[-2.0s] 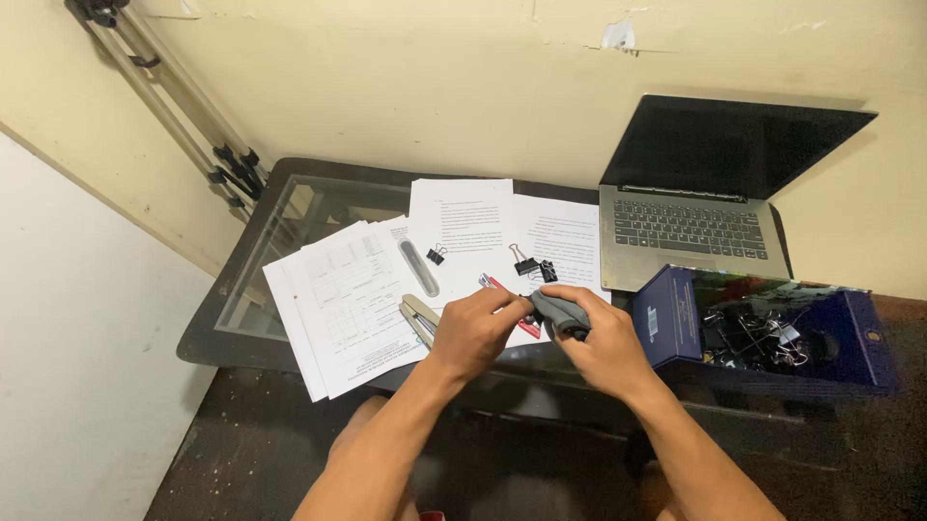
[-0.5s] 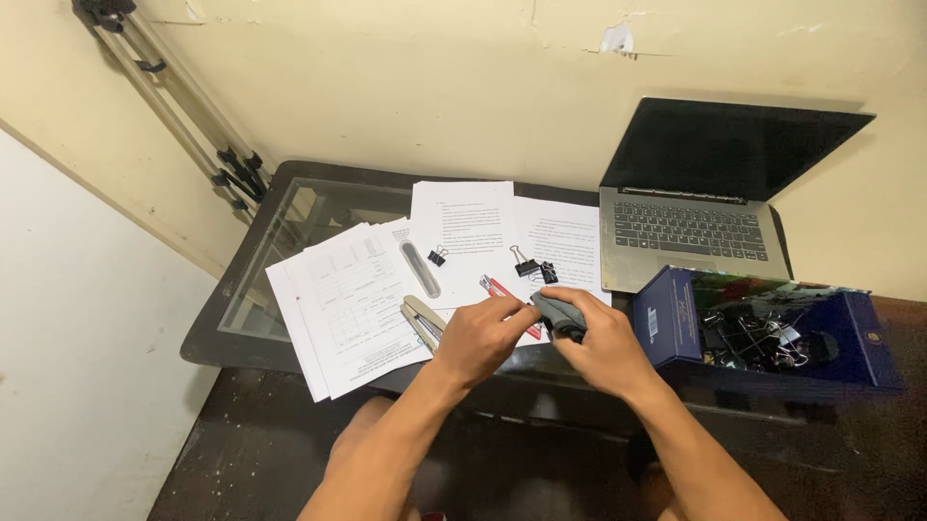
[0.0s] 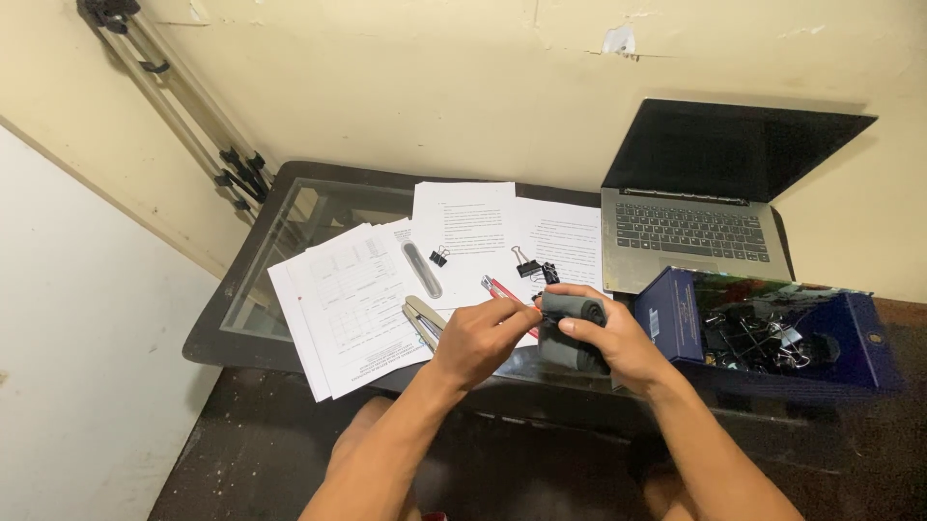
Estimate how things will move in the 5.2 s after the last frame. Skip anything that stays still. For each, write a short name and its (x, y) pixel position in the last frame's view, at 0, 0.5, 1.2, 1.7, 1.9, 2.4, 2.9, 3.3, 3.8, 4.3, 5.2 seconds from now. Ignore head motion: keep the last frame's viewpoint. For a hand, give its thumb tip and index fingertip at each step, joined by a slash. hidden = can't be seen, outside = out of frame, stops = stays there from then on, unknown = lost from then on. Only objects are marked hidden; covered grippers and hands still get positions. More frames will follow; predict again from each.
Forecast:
folded grey cloth: (571, 324) (572, 321) (566, 311) (560, 314) (563, 308) (576, 303) (554, 315) (556, 319) (559, 313) (552, 323) (559, 315)
black binder clip: (547, 318) (548, 313) (536, 305) (525, 307) (522, 301) (524, 303) (529, 312) stops
left hand: (532, 313)/(533, 324) (524, 311)/(533, 317) (518, 306)/(523, 317) (517, 306)/(516, 312) (511, 302)/(512, 306) (513, 305)/(512, 311) (524, 314)/(524, 319) (522, 312)/(523, 323) (529, 313)/(530, 326) (527, 310)/(525, 324) (535, 318)/(529, 332)
right hand: (558, 327)/(547, 291) (550, 318)/(549, 281) (544, 314)/(553, 280) (547, 320)/(554, 290) (555, 301)/(561, 277) (591, 278)/(589, 268) (535, 308)/(555, 289) (537, 307)/(550, 294) (542, 299)/(558, 289) (536, 305)/(550, 293) (545, 295)/(559, 286)

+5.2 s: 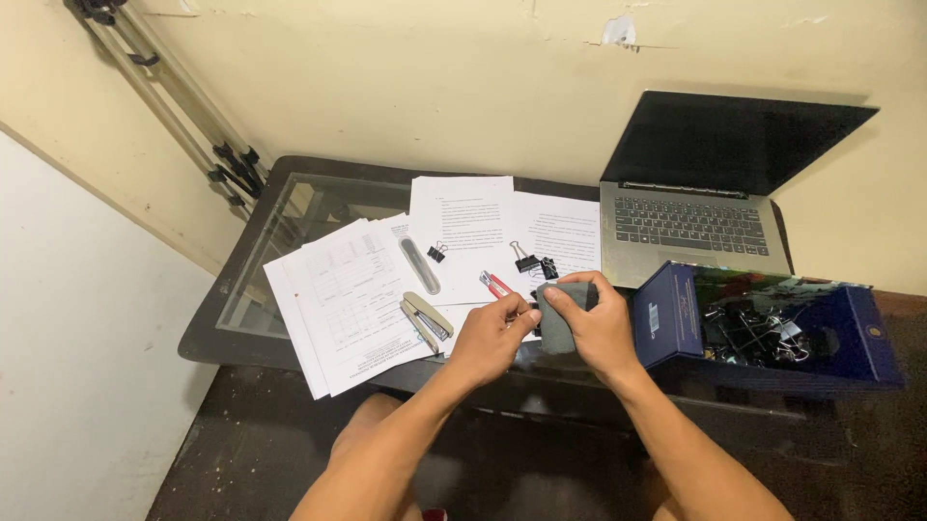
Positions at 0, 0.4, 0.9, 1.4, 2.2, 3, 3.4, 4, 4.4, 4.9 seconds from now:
left hand: (535, 314)/(529, 328) (523, 303)/(521, 318) (524, 307)/(520, 321) (522, 305)/(516, 320) (532, 309)/(526, 322) (534, 309)/(527, 324) (529, 303)/(525, 321) (530, 304)/(527, 319) (528, 302)/(528, 316) (524, 296)/(523, 310)
right hand: (545, 291)/(559, 282) (533, 300)/(547, 289) (533, 306)/(547, 294) (530, 306)/(543, 295) (544, 295)/(555, 288) (547, 301)/(555, 290) stops

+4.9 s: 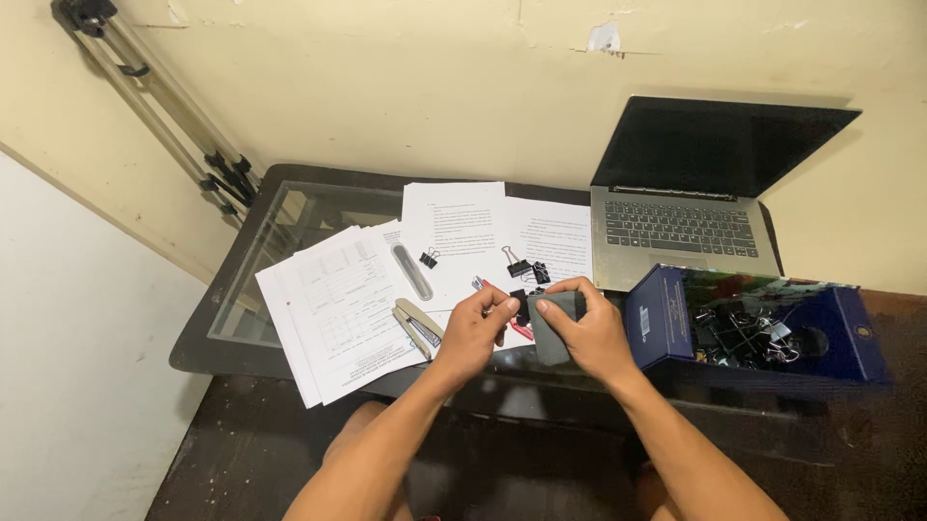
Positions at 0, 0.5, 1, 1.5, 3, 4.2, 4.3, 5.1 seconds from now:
folded grey cloth: (550, 323) (555, 316) (549, 318) (547, 321) (541, 329) (553, 318) (552, 318) (567, 309)
black binder clip: (520, 305) (519, 302) (521, 304) (522, 305) (509, 296) (522, 295) (522, 294) (539, 284)
left hand: (514, 301)/(514, 315) (513, 300)/(513, 313) (520, 303)/(519, 319) (520, 306)/(518, 320) (508, 294)/(507, 309) (514, 306)/(522, 311) (518, 305)/(525, 309) (537, 292)/(537, 294)
right hand: (539, 306)/(548, 293) (548, 298)/(559, 286) (540, 299)/(552, 289) (535, 301)/(548, 290) (533, 307)/(541, 293) (535, 304)/(546, 290) (535, 302)/(547, 287) (552, 292)/(567, 276)

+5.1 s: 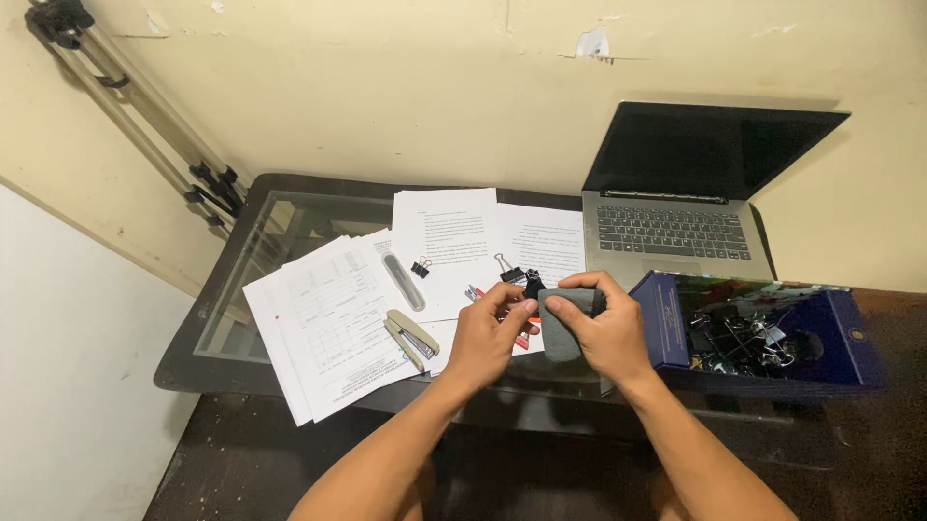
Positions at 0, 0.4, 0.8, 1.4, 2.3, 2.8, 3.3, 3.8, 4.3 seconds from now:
folded grey cloth: (562, 318) (548, 323) (543, 330) (550, 328) (538, 338) (530, 348) stops
black binder clip: (533, 294) (519, 297) (514, 306) (525, 329) (500, 331) (506, 354) stops
left hand: (531, 303)/(531, 304) (518, 309)/(516, 312) (509, 319)/(508, 322) (527, 343)/(524, 345) (497, 339)/(498, 343) (508, 355)/(507, 357) stops
right hand: (546, 301)/(561, 285) (533, 308)/(546, 292) (527, 316)/(537, 299) (535, 302)/(543, 294) (516, 331)/(529, 309) (511, 343)/(521, 323) stops

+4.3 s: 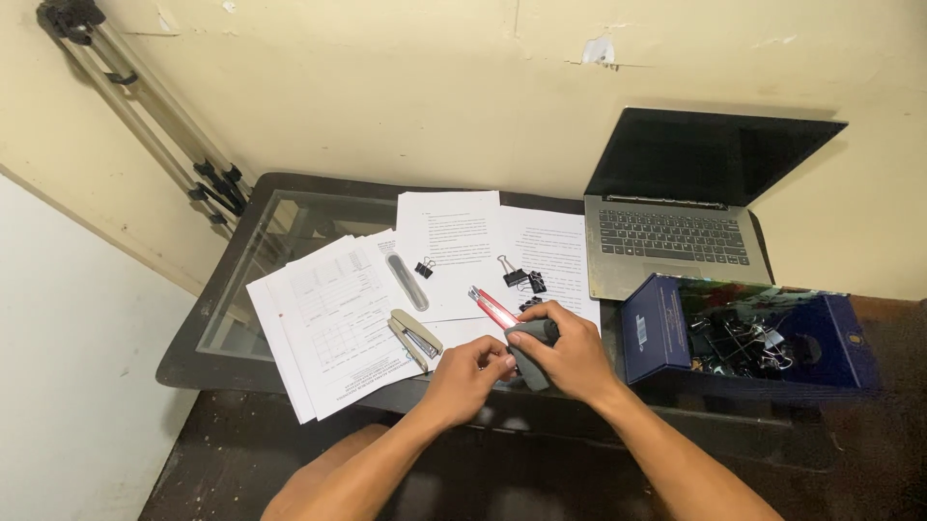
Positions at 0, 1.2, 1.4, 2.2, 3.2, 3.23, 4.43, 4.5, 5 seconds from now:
black binder clip: (511, 355) (503, 335) (509, 350) (504, 337) (512, 345) (510, 344) (504, 348) (502, 344) (489, 330)
left hand: (513, 359)/(510, 361) (502, 344)/(504, 347) (511, 356)/(508, 358) (505, 344)/(504, 348) (512, 349)/(509, 353) (509, 346)/(507, 351) (495, 339)/(497, 350) (495, 336)/(497, 347) (485, 327)/(490, 336)

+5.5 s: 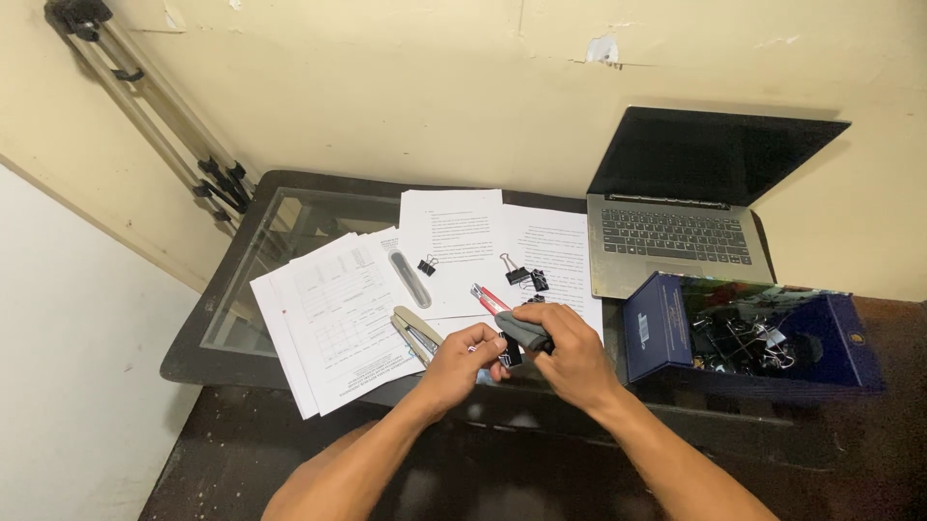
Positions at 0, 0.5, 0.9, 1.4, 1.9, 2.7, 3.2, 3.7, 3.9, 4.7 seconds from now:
black binder clip: (508, 352) (484, 324) (490, 330) (493, 329) (498, 336) (489, 327) (491, 329) (490, 328) (505, 347) (500, 342)
left hand: (505, 342)/(506, 351) (478, 322)/(482, 330) (487, 328)/(491, 336) (487, 326)/(490, 337) (492, 331)/(494, 340) (485, 324)/(489, 333) (488, 327)/(490, 337) (487, 326)/(490, 339) (500, 337)/(501, 350) (498, 337)/(498, 348)
right hand: (522, 338)/(515, 319) (515, 347)/(506, 325) (517, 348)/(508, 327) (520, 344)/(514, 323) (521, 344)/(514, 322) (517, 347)/(511, 327) (511, 353)/(510, 330) (515, 349)/(508, 329) stops

